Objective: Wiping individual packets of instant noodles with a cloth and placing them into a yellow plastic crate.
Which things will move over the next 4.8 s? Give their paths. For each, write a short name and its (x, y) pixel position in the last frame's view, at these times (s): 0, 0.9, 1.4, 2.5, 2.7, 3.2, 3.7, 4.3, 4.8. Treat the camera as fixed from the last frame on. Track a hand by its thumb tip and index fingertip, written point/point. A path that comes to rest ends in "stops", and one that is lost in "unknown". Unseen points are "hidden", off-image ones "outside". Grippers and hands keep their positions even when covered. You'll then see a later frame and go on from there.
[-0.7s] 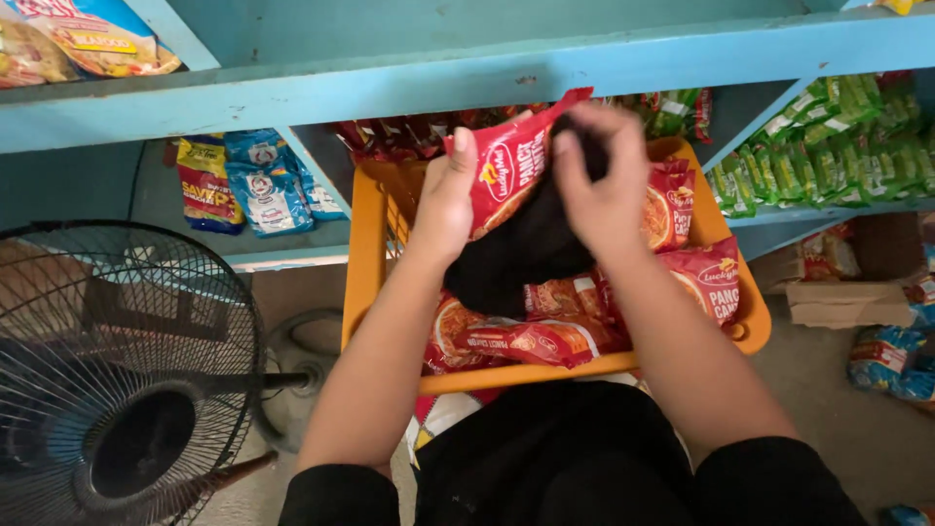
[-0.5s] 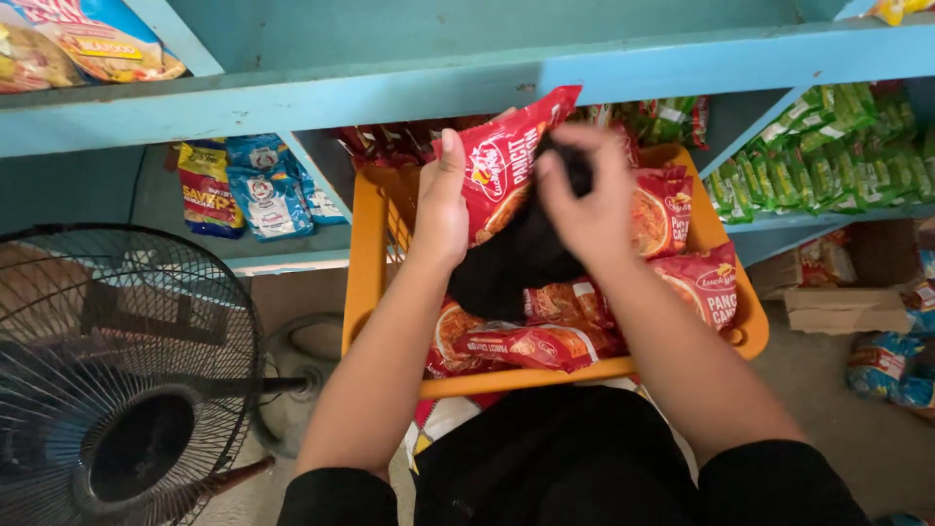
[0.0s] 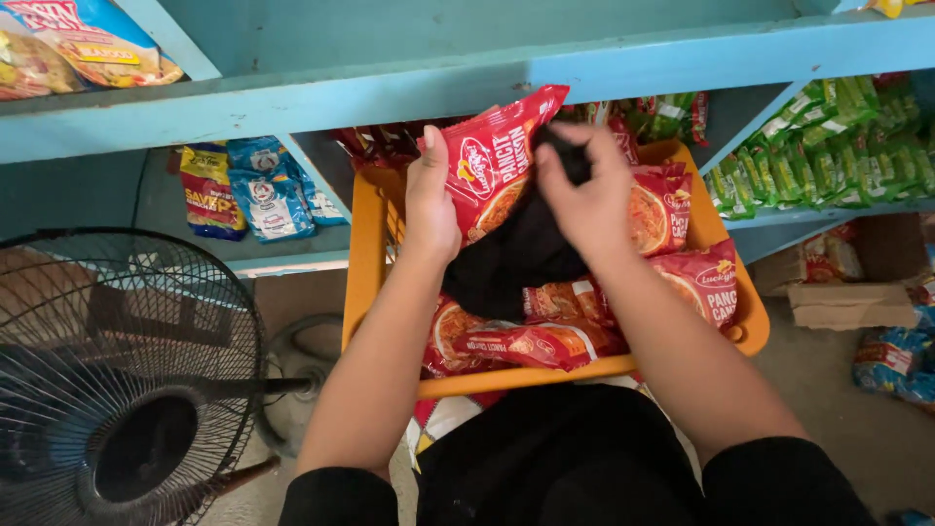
red Pancit Canton noodle packet: (494, 165) (510, 178) (531, 153) (510, 167) (514, 155) (504, 181) (472, 157) (446, 132) (519, 165)
black cloth: (517, 248) (519, 252) (513, 257) (525, 239) (506, 258) (520, 243) (531, 229) (521, 234) (541, 234)
left hand: (422, 126)/(476, 153) (491, 143)/(539, 128) (502, 160)/(545, 130) (473, 120)/(532, 147) (477, 119)/(532, 138) (485, 135)/(527, 176) (397, 134)/(432, 132) (344, 149)/(383, 131) (464, 214)/(489, 123)
right hand: (544, 153)/(556, 133) (538, 161)/(548, 141) (511, 186)/(515, 165) (581, 135)/(585, 125) (501, 191)/(513, 172) (537, 155)/(550, 144) (603, 114)/(609, 112) (554, 134)/(552, 133) (609, 114)/(610, 111)

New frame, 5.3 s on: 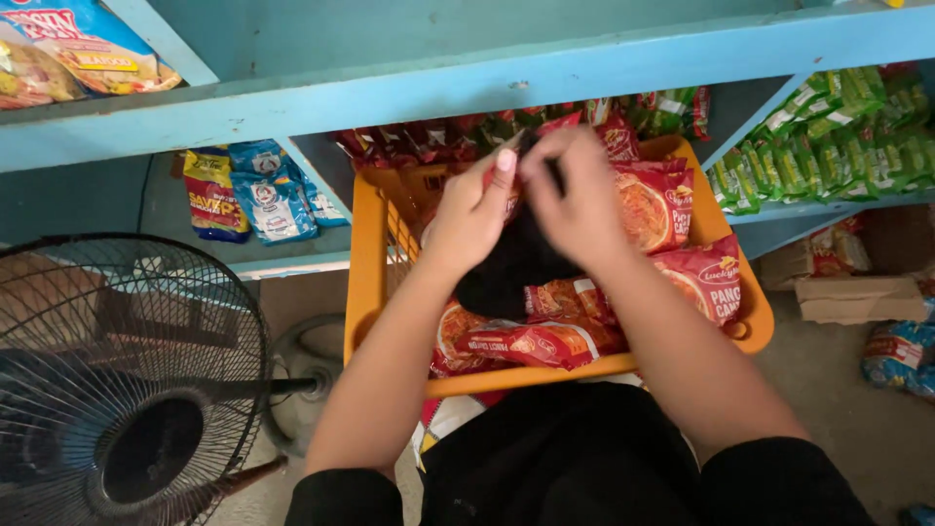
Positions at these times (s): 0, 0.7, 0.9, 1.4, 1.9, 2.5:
red Pancit Canton noodle packet: (511, 172) (504, 172) (511, 171) (510, 170) (508, 148) (498, 141)
black cloth: (519, 251) (518, 244) (528, 232) (532, 229) (494, 258) (487, 265)
left hand: (505, 159)/(518, 146) (483, 141)/(524, 134) (485, 153)/(522, 134) (467, 142)/(516, 127) (441, 112)/(487, 123) (409, 127)/(469, 94)
right hand: (531, 169)/(534, 160) (532, 143)/(537, 135) (565, 129)/(569, 109) (575, 120)/(575, 103) (487, 199)/(487, 184) (477, 214)/(477, 198)

